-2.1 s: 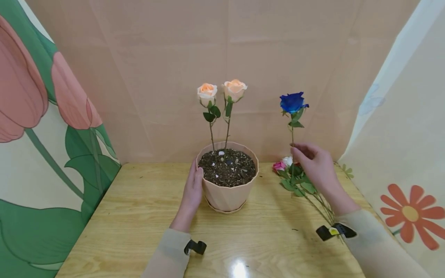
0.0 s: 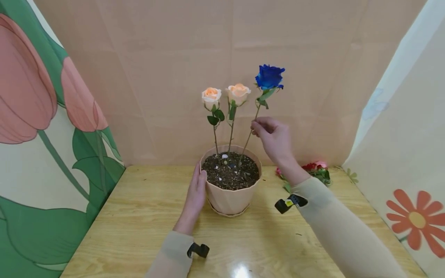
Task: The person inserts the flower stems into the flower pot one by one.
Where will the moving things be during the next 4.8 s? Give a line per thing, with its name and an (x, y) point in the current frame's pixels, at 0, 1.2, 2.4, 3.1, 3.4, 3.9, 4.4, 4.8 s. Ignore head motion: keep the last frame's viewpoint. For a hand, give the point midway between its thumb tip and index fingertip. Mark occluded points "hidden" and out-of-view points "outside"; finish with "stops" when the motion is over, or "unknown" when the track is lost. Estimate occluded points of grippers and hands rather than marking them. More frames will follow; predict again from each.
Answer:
blue rose: (260, 106) (250, 115) (246, 118) stops
right hand: (261, 123) (253, 132) (249, 137) (250, 135) (251, 136) (273, 139) (304, 150) (324, 161)

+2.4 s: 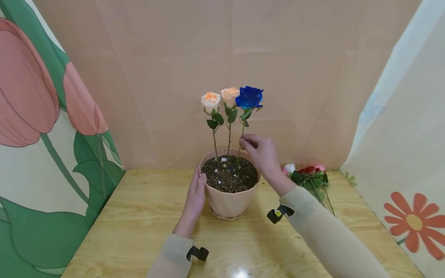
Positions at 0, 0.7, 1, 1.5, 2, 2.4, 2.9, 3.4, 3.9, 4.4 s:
right hand: (248, 140) (249, 139) (250, 139) (271, 142) (302, 153) (321, 163) (339, 176) (344, 185) (344, 193) (340, 197)

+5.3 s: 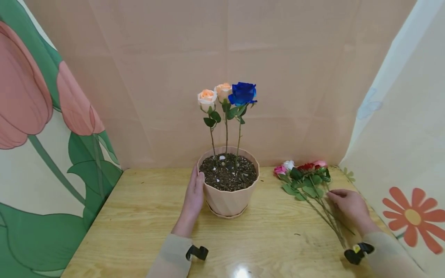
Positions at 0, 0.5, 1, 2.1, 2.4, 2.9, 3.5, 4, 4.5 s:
light pink rose: (325, 180) (336, 175) (339, 160) (316, 134) (308, 123) (302, 98) (270, 110) (264, 115) (263, 117)
right hand: (339, 193) (348, 187) (344, 176) (315, 155) (306, 146) (295, 127) (270, 131) (265, 136) (264, 138)

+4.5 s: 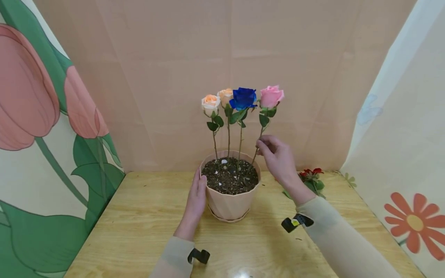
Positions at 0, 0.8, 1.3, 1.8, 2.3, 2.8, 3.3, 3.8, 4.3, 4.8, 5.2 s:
light pink rose: (264, 122) (263, 125) (260, 127) (263, 126) (265, 125) (263, 125) (258, 126) (252, 126) stops
right hand: (265, 142) (265, 145) (263, 146) (263, 145) (265, 143) (261, 149) (256, 151) (253, 150) (254, 150) (256, 149) (270, 151)

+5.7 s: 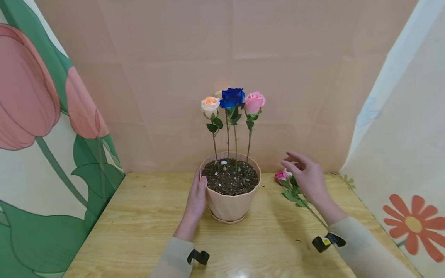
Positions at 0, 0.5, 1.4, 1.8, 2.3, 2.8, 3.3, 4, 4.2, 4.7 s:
red sunflower: (313, 184) (313, 184) (313, 184) (313, 184) (313, 184) (316, 186) (316, 183) (318, 164) (315, 157) (307, 145)
right hand: (292, 157) (318, 169) (336, 199) (335, 204) (332, 207) (332, 207) (332, 205) (324, 186) (320, 181) (308, 175)

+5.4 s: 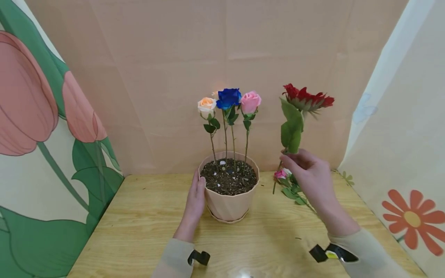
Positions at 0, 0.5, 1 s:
red sunflower: (296, 127) (278, 113) (248, 113)
right hand: (290, 156) (271, 144) (248, 143)

